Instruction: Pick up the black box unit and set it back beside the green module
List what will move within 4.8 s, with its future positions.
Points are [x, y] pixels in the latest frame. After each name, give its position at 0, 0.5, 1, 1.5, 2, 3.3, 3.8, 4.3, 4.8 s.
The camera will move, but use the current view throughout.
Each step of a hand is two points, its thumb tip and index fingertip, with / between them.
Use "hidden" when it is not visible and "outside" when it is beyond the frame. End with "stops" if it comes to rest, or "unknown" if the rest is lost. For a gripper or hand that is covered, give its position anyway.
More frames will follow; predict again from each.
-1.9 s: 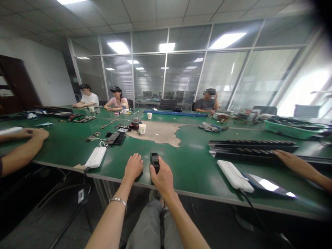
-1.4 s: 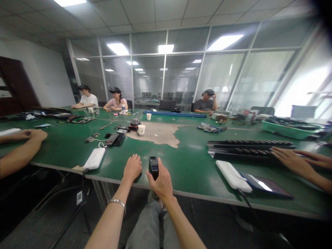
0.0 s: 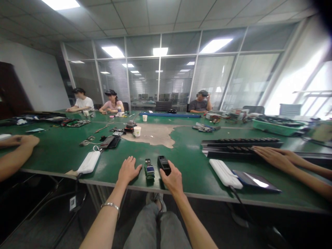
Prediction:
black box casing: [164, 167] [162, 167] [159, 160] [147, 165] [148, 168] [158, 159] [163, 164] stops
left hand: [141, 165]/[136, 159] [141, 165]/[136, 159] [141, 166]/[136, 159] [140, 165]/[135, 159] [136, 163]/[136, 159] [120, 156]/[123, 152] [130, 159]/[132, 157] [134, 163]/[135, 162] [135, 165]/[136, 165]
right hand: [163, 169]/[169, 161] [161, 171]/[165, 158] [158, 164]/[162, 154] [146, 169]/[153, 155] [147, 171]/[154, 159] [157, 161]/[163, 154] [162, 166]/[167, 158] [160, 166]/[169, 157] [162, 166]/[166, 159]

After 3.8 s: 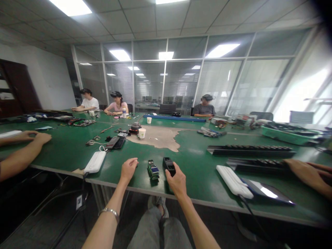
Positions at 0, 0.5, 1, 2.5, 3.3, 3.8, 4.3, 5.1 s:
black box casing: [169, 167] [169, 168] [168, 168] [152, 170] [152, 170] [167, 164] [169, 169] [167, 166]
left hand: [136, 160]/[137, 159] [139, 165]/[140, 164] [140, 167]/[141, 167] [140, 167]/[140, 166] stops
right hand: [168, 170]/[173, 162] [166, 170]/[175, 161] [168, 170]/[172, 163] [152, 172]/[154, 163] [151, 173]/[154, 163] [166, 167]/[171, 159] [168, 171]/[175, 162] [167, 167]/[172, 161]

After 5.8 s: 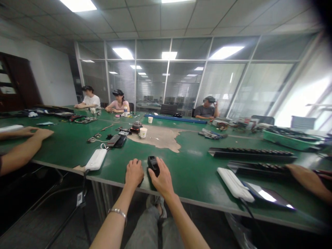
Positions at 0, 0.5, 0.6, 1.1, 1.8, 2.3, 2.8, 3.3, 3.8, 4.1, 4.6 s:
black box casing: [154, 167] [153, 169] [153, 169] [157, 160] [170, 170] [170, 170] [170, 171] [169, 171] [157, 165] [153, 168] [152, 169]
right hand: [152, 169]/[157, 158] [152, 174]/[155, 165] [151, 174]/[155, 165] [156, 163]/[160, 156] [169, 174]/[176, 166] [177, 171]/[178, 165] [169, 173]/[176, 165] [170, 171]/[174, 166] [155, 164]/[160, 159] [151, 168]/[155, 162] [150, 172]/[155, 164]

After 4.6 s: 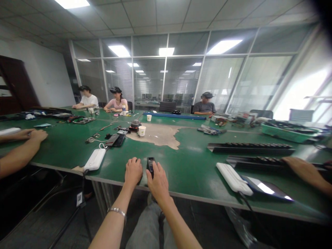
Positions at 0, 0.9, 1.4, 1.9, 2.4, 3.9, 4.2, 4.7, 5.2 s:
black box casing: [151, 167] [171, 168] [171, 168] [170, 168] [158, 162] [153, 166] [168, 163] [169, 169] [169, 169]
right hand: [150, 170]/[154, 162] [170, 170]/[174, 162] [170, 170]/[177, 161] [168, 171]/[174, 162] [159, 163]/[162, 156] [152, 168]/[156, 159] [167, 165]/[172, 157] [168, 173]/[172, 163] [166, 171]/[173, 161]

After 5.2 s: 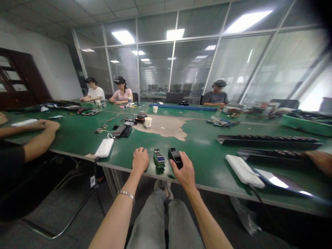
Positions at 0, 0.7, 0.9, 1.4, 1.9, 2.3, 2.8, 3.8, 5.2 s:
black box casing: [175, 158] [174, 159] [170, 153] [158, 154] [158, 158] [157, 159] [159, 159] [175, 159] [160, 155]
right hand: [172, 161]/[180, 152] [174, 160]/[175, 153] [170, 155]/[172, 148] [157, 156]/[159, 148] [155, 160]/[160, 149] [157, 162]/[158, 153] [159, 161]/[160, 153] [174, 163]/[180, 153] [159, 156]/[161, 149]

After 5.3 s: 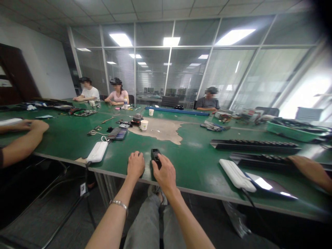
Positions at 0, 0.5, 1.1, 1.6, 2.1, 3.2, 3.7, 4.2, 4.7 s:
black box casing: [156, 160] [155, 162] [156, 163] [156, 164] [161, 156] [173, 163] [172, 163] [172, 162] [161, 158]
right hand: [155, 161]/[158, 154] [153, 163]/[159, 153] [154, 167]/[159, 156] [155, 168]/[158, 158] [160, 160]/[164, 151] [174, 165]/[179, 157] [177, 164]/[178, 159] [172, 163]/[176, 157] [160, 159]/[163, 152]

